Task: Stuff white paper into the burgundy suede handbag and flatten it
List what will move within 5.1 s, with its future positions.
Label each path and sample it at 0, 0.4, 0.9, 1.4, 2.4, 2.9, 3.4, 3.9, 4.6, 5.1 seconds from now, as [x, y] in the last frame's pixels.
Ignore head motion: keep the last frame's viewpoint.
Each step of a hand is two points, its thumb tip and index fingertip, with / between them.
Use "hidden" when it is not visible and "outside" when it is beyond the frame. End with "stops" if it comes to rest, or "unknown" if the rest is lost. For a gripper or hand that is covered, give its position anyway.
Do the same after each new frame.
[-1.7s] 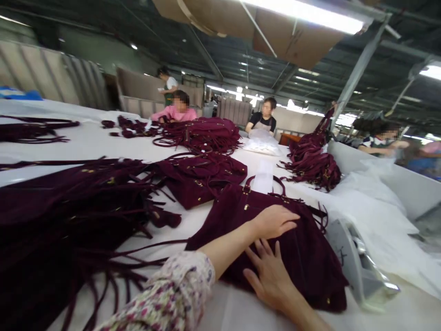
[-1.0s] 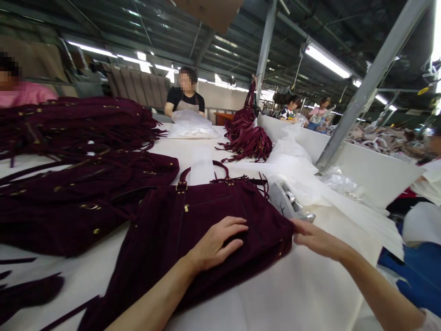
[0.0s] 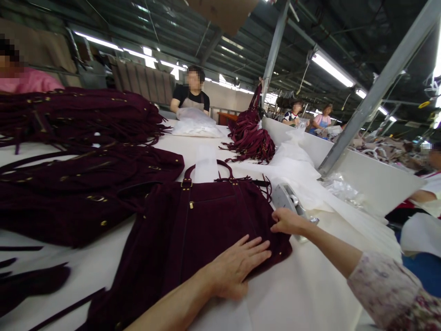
burgundy suede handbag: [200, 239] [199, 237] [200, 240] [202, 238] [205, 246] [206, 244] [208, 242] [222, 246] [226, 251] [225, 250]
white paper strip: [206, 167] [206, 167] [206, 167] [206, 167] [206, 167] [196, 174] [220, 166] [213, 243] [217, 274] [219, 268]
left hand: [244, 287]/[273, 257] [244, 289]/[272, 257] [245, 288]/[273, 258] [251, 288]/[274, 261] [259, 278]/[265, 258] unknown
right hand: [272, 231]/[280, 228] [273, 224]/[278, 225] [278, 231]/[288, 231] [284, 237]/[285, 230] [254, 233]/[252, 228] [202, 169]/[205, 169] [223, 185]/[219, 188] [238, 252]/[221, 250] [259, 307]/[234, 295] [248, 317]/[234, 323]

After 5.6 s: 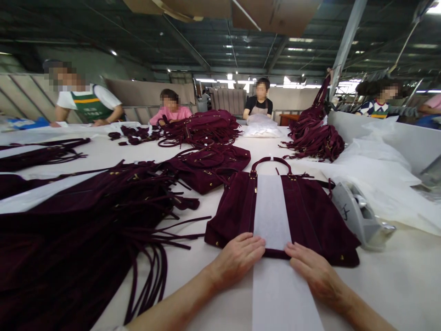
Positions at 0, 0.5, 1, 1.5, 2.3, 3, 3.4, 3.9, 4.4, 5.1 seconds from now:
burgundy suede handbag: [277, 216] [277, 218] [277, 217] [277, 219] [279, 220] [275, 217] [267, 210] [263, 210] [266, 210] [271, 215]
white paper strip: [272, 221] [271, 222] [269, 224] [269, 233] [273, 221] [271, 214] [271, 204] [270, 208] [270, 208] [267, 212]
piece of clear tape: hidden hidden hidden hidden hidden hidden hidden hidden [377, 208] [396, 282]
left hand: [258, 257]/[265, 252] [260, 257]/[264, 256] [260, 256]/[263, 257] [258, 273]/[258, 267] [254, 239]/[258, 225] [264, 234]/[267, 232] [273, 224]/[272, 224] [269, 215]/[271, 219] [270, 214]/[272, 218] [272, 220]/[275, 223]
right hand: [299, 267]/[287, 264] [297, 282]/[287, 284] [292, 278]/[287, 281] [292, 263]/[280, 259] [285, 240]/[283, 219] [281, 236]/[277, 228] [282, 230]/[277, 221] [377, 197]/[376, 210] [378, 203]/[385, 213] [390, 267]/[404, 281]

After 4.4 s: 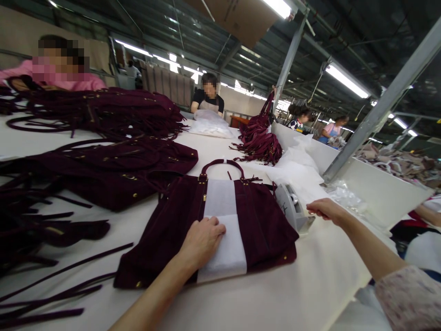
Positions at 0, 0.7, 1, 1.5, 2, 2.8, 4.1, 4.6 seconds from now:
piece of clear tape: [308, 211] [322, 270] [253, 241] [235, 217] [235, 220] [234, 219] [232, 218] hidden
left hand: [222, 233]/[224, 237] [224, 240]/[227, 242] [225, 240]/[228, 241] [228, 239]/[229, 242] [226, 240]/[229, 241] [231, 240]/[236, 232] [223, 239]/[231, 228] [212, 238]/[214, 230]
right hand: [309, 206]/[313, 213] [318, 258]/[326, 267] [256, 234]/[258, 238] [235, 217]/[238, 218] [236, 221]/[240, 223] [235, 216]/[238, 217] [231, 219]/[237, 202] [303, 194]/[305, 200]

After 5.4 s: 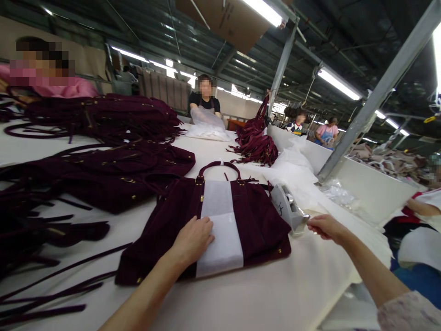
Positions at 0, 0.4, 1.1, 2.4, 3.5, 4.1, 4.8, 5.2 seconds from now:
burgundy suede handbag: [214, 227] [221, 231] [219, 235] [219, 235] [218, 239] [218, 234] [220, 232] [218, 228]
white paper strip: [220, 225] [219, 229] [222, 235] [222, 237] [220, 239] [217, 235] [216, 228] [216, 228]
piece of clear tape: [306, 223] [282, 215] [204, 221] [209, 228] [207, 224] hidden hidden hidden
left hand: [212, 235]/[211, 234] [210, 246]/[212, 237] [209, 252]/[210, 249] [211, 252]/[213, 244] [211, 255]/[211, 247] [207, 257]/[207, 251] [121, 225]/[127, 227] [153, 234]/[156, 225]
right hand: [307, 221]/[311, 228] [280, 219]/[279, 222] [205, 216]/[203, 217] [207, 222]/[211, 201] [208, 212]/[207, 202] [192, 224]/[187, 222] [177, 218]/[172, 204] [162, 236]/[141, 225]

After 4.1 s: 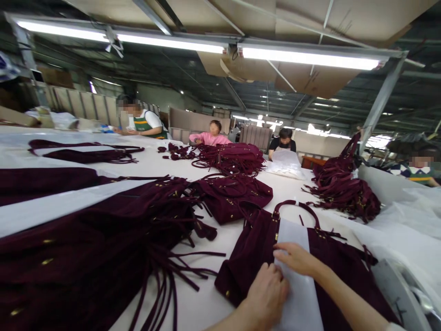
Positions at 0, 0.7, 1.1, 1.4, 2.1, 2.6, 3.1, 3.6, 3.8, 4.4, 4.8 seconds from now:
burgundy suede handbag: [298, 274] [301, 273] [300, 266] [299, 266] [300, 267] [296, 260] [295, 265] [298, 274] [298, 274] [301, 277] [302, 276]
burgundy suede handbag: [233, 196] [233, 196] [233, 196] [233, 196] [243, 205] [245, 198] [245, 191] [255, 195] stops
left hand: [285, 294]/[284, 286] [235, 225]/[236, 228] [249, 242]/[250, 235] [247, 253]/[249, 246] [251, 219]/[255, 220] [243, 220]/[243, 220] [241, 205]/[235, 202] [254, 223]/[251, 231] [257, 220]/[254, 222] [227, 263]/[235, 256] [236, 245]/[241, 236]
right hand: [275, 248]/[270, 244] [264, 237]/[262, 223] [255, 247]/[245, 231] [255, 247]/[246, 246] [237, 267]/[235, 240] [234, 271]/[231, 243] [232, 273]/[228, 247] [234, 278]/[229, 252] [232, 281]/[229, 251] [239, 302]/[231, 255] [225, 329]/[220, 264]

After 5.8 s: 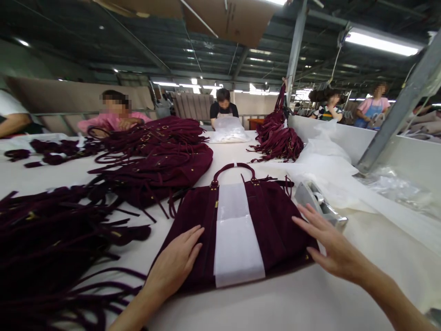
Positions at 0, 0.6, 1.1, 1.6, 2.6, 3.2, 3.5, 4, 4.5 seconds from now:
burgundy suede handbag: [236, 233] [237, 233] [241, 238] [235, 223] [234, 220] [232, 225] [232, 228] [230, 227] [229, 222]
left hand: [200, 245]/[205, 230] [175, 282]/[196, 253] [208, 258]/[208, 250] [296, 230]/[305, 216] [295, 224]/[303, 226] [295, 230]/[295, 213] [302, 237]/[304, 220] [306, 266]/[316, 245] [303, 261]/[302, 257]
right hand: [312, 241]/[293, 219] [313, 261]/[296, 243] [310, 272]/[301, 250] [315, 247]/[315, 226] [302, 219]/[291, 210] [315, 237]/[303, 225] [304, 236]/[305, 234] [300, 214]/[297, 195] [265, 190]/[267, 173]

